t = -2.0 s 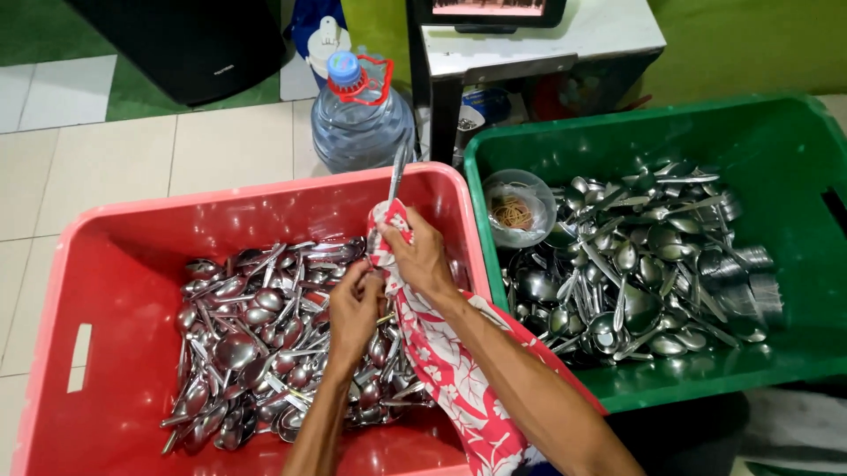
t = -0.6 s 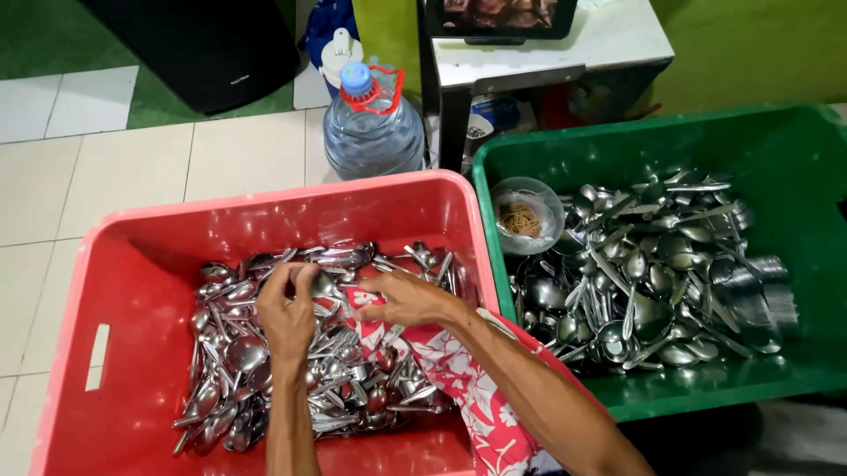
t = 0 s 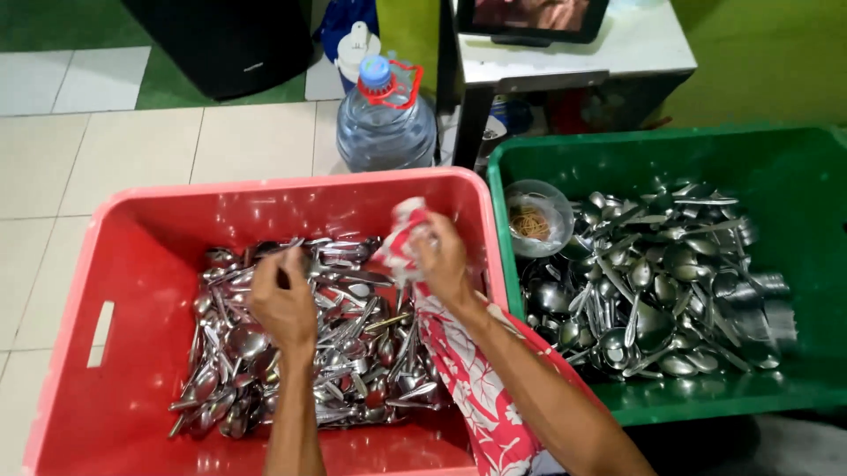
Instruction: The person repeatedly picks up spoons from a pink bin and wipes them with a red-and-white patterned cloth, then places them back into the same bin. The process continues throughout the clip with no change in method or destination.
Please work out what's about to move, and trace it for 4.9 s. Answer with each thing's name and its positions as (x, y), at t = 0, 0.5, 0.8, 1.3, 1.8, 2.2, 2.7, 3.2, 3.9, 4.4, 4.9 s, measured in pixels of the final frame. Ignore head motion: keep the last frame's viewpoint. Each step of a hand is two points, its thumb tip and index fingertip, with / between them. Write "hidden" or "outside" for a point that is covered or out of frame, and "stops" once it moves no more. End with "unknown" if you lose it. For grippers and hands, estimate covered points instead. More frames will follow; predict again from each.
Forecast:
red-and-white floral cloth: (457, 354) (458, 370) (455, 377) (453, 365) (469, 376) (467, 370) (461, 357) (463, 365) (462, 355) (476, 366) (469, 357)
steel tablespoon: (291, 264) (321, 269) (358, 247) (325, 244) (391, 265) (370, 252) (401, 267) (376, 247) (423, 226) (427, 239) (433, 242)
left hand: (298, 250)/(299, 255) (321, 248)/(326, 261) (366, 261)/(379, 256) (323, 261)/(346, 258) (383, 284)/(396, 288) (368, 279)/(379, 271) (382, 284)/(394, 289) (376, 274)/(391, 281) (368, 264)/(374, 259) (448, 312)/(447, 317) (410, 268)/(417, 276)
right hand: (409, 242)/(410, 219) (369, 319)/(379, 314) (364, 298)/(375, 299) (399, 267)/(393, 251) (405, 249)/(403, 245) (423, 238)/(413, 230) (425, 227)/(416, 215) (372, 277)/(377, 275) (411, 220)/(415, 237) (440, 220)/(436, 231) (433, 208)/(431, 222)

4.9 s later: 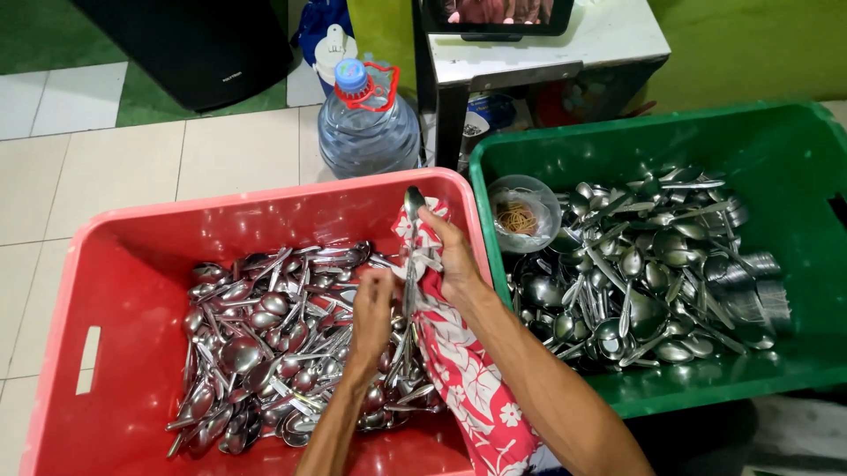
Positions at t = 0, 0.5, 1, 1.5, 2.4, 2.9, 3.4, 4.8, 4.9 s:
red-and-white floral cloth: (457, 357) (444, 363) (448, 391) (462, 392) (482, 390) (455, 377) (460, 391) (466, 400) (467, 403)
steel tablespoon: (412, 245) (385, 258) (388, 270) (401, 282) (415, 299) (436, 263) (407, 266) (408, 299) (412, 306)
left hand: (390, 273)/(400, 279) (391, 289)/(387, 274) (383, 279)/(399, 301) (398, 282)/(400, 277) (391, 295)/(392, 284) (396, 286)/(409, 283) (386, 299)/(417, 295) (376, 297)/(386, 288) (378, 291)/(387, 281)
right hand: (408, 211)/(408, 224) (384, 256)/(414, 230) (406, 333)/(403, 311) (406, 313)/(411, 320) (438, 338)/(424, 299) (454, 295)/(451, 281) (428, 302)/(433, 306) (433, 333)/(408, 288) (434, 342)/(414, 294)

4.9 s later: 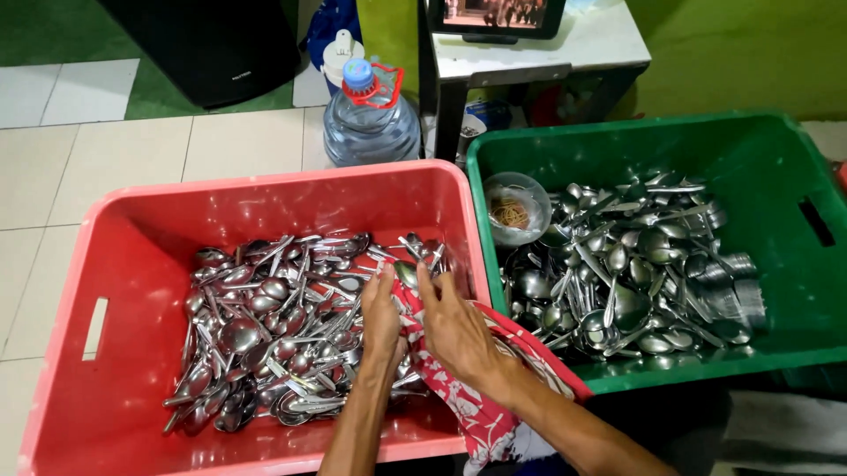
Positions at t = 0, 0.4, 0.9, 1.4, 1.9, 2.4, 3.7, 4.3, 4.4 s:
red-and-white floral cloth: (463, 381) (464, 372) (470, 371) (474, 375) (481, 376) (472, 378) (453, 344) (447, 352) (445, 357)
steel tablespoon: (416, 286) (428, 293) (434, 265) (430, 287) (448, 227) (419, 302) hidden hidden hidden
left hand: (383, 272)/(392, 263) (380, 266)/(390, 253) (423, 273)/(422, 254) (416, 274)/(425, 267) (443, 293)/(448, 303) (394, 267)/(410, 281) (436, 289)/(425, 289) (464, 343)/(478, 359) (465, 340)/(477, 353)
right hand: (435, 317)/(418, 273) (440, 296)/(441, 296) (434, 283)/(442, 274) (420, 264)/(413, 261) (440, 180)/(437, 196) (429, 301)/(406, 281) (440, 286)/(433, 274) (313, 262)/(289, 263) (314, 265)/(283, 269)

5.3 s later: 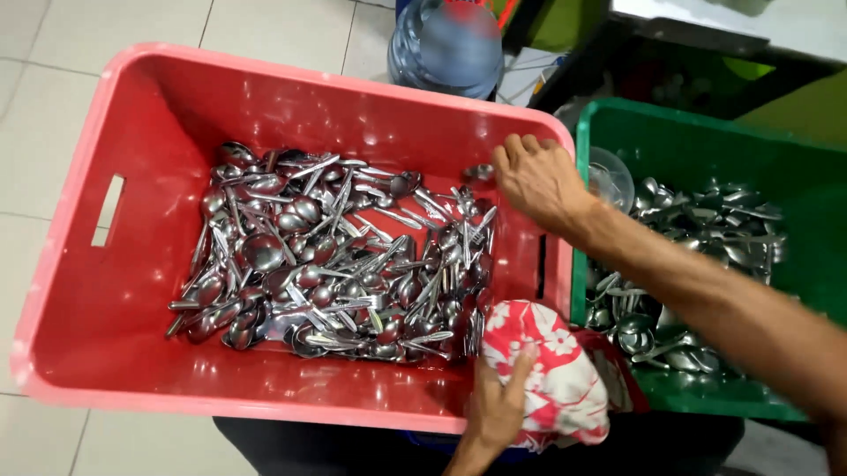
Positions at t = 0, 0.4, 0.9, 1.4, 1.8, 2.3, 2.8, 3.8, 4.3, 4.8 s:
red-and-white floral cloth: (549, 373) (470, 463) (425, 334) (394, 332) (391, 338) (442, 327) (445, 329) (406, 353) (407, 355) (409, 346)
steel serving spoon: (492, 172) (571, 197) (512, 212) (496, 224) (559, 191) (496, 229) (487, 226) (525, 234) (575, 193) (487, 222)
left hand: (530, 351)/(536, 339) (190, 375)/(209, 357) (491, 210)/(433, 199) (471, 240)/(459, 213) (444, 219)/(435, 220) (463, 207)/(453, 190) (457, 203)/(462, 222) (500, 253)/(489, 269) (486, 240)/(482, 258) (489, 239)/(487, 243)
right hand: (512, 172)/(512, 166) (587, 195)/(595, 191) (524, 213)/(525, 219) (511, 239)/(518, 251) (579, 211)/(569, 226) (513, 246)/(519, 262) (502, 251)/(496, 264) (551, 222)/(544, 218) (608, 208)/(605, 201) (503, 240)/(495, 240)

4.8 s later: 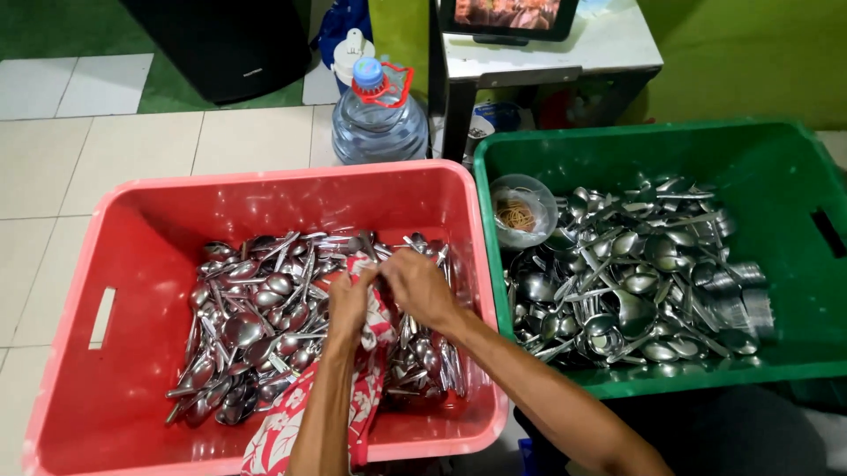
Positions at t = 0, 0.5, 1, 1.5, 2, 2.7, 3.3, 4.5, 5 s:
red-and-white floral cloth: (324, 377) (351, 383) (356, 354) (358, 361) (332, 366) (331, 371) (324, 381) (341, 375) (342, 379)
steel serving spoon: (371, 257) (427, 235) (385, 251) (366, 257) (382, 264) (377, 257) (391, 253) (390, 251) (391, 259)
left hand: (377, 270)/(380, 274) (393, 286)/(392, 299) (336, 253)/(351, 251) (328, 266)/(337, 263) (369, 255)/(371, 262) (360, 265)/(370, 268) (396, 281)/(387, 299) (379, 271)/(384, 268) (393, 280)/(391, 279)
right hand: (385, 267)/(383, 270) (423, 215)/(421, 231) (408, 266)/(396, 247) (384, 266)/(370, 256) (388, 276)/(384, 279) (380, 262)/(385, 284) (397, 260)/(391, 260) (394, 251)/(388, 255) (402, 259)/(393, 255)

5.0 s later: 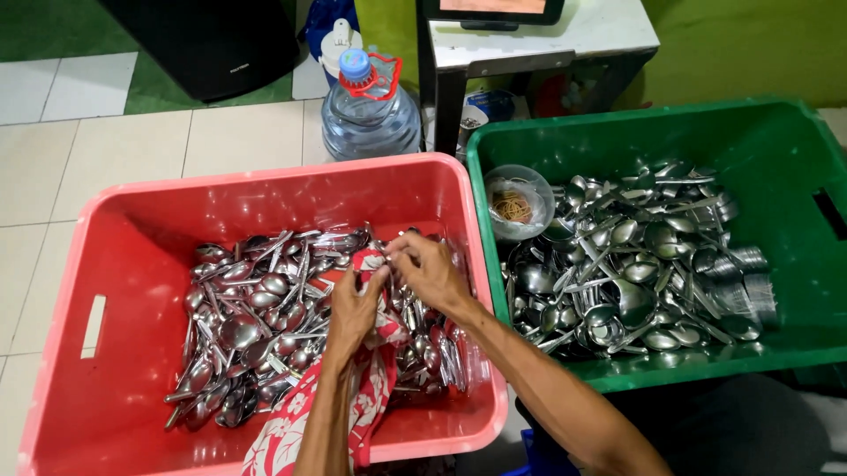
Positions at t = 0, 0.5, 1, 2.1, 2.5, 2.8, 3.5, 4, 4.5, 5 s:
red-and-white floral cloth: (337, 381) (355, 388) (318, 384) (338, 379) (347, 360) (347, 356) (335, 380) (343, 351) (315, 360) (324, 347)
steel serving spoon: (384, 258) (397, 253) (404, 263) (389, 257) (360, 261) (360, 248) (376, 254) (606, 182) hidden hidden
left hand: (386, 280)/(384, 278) (397, 292)/(386, 305) (371, 269)/(374, 277) (361, 277)/(359, 280) (308, 264)/(326, 278) (318, 259)/(332, 259) (376, 291)/(375, 301) (324, 278)/(323, 295) (225, 297)/(234, 301) (261, 285)/(270, 299)
right hand: (394, 258)/(385, 254) (394, 247)/(398, 259) (409, 238)/(414, 250) (402, 252)/(399, 261) (382, 285)/(380, 294) (380, 267)/(377, 279) (382, 257)/(385, 258) (631, 147)/(609, 165) (395, 258)/(394, 259) (384, 317)/(387, 305)

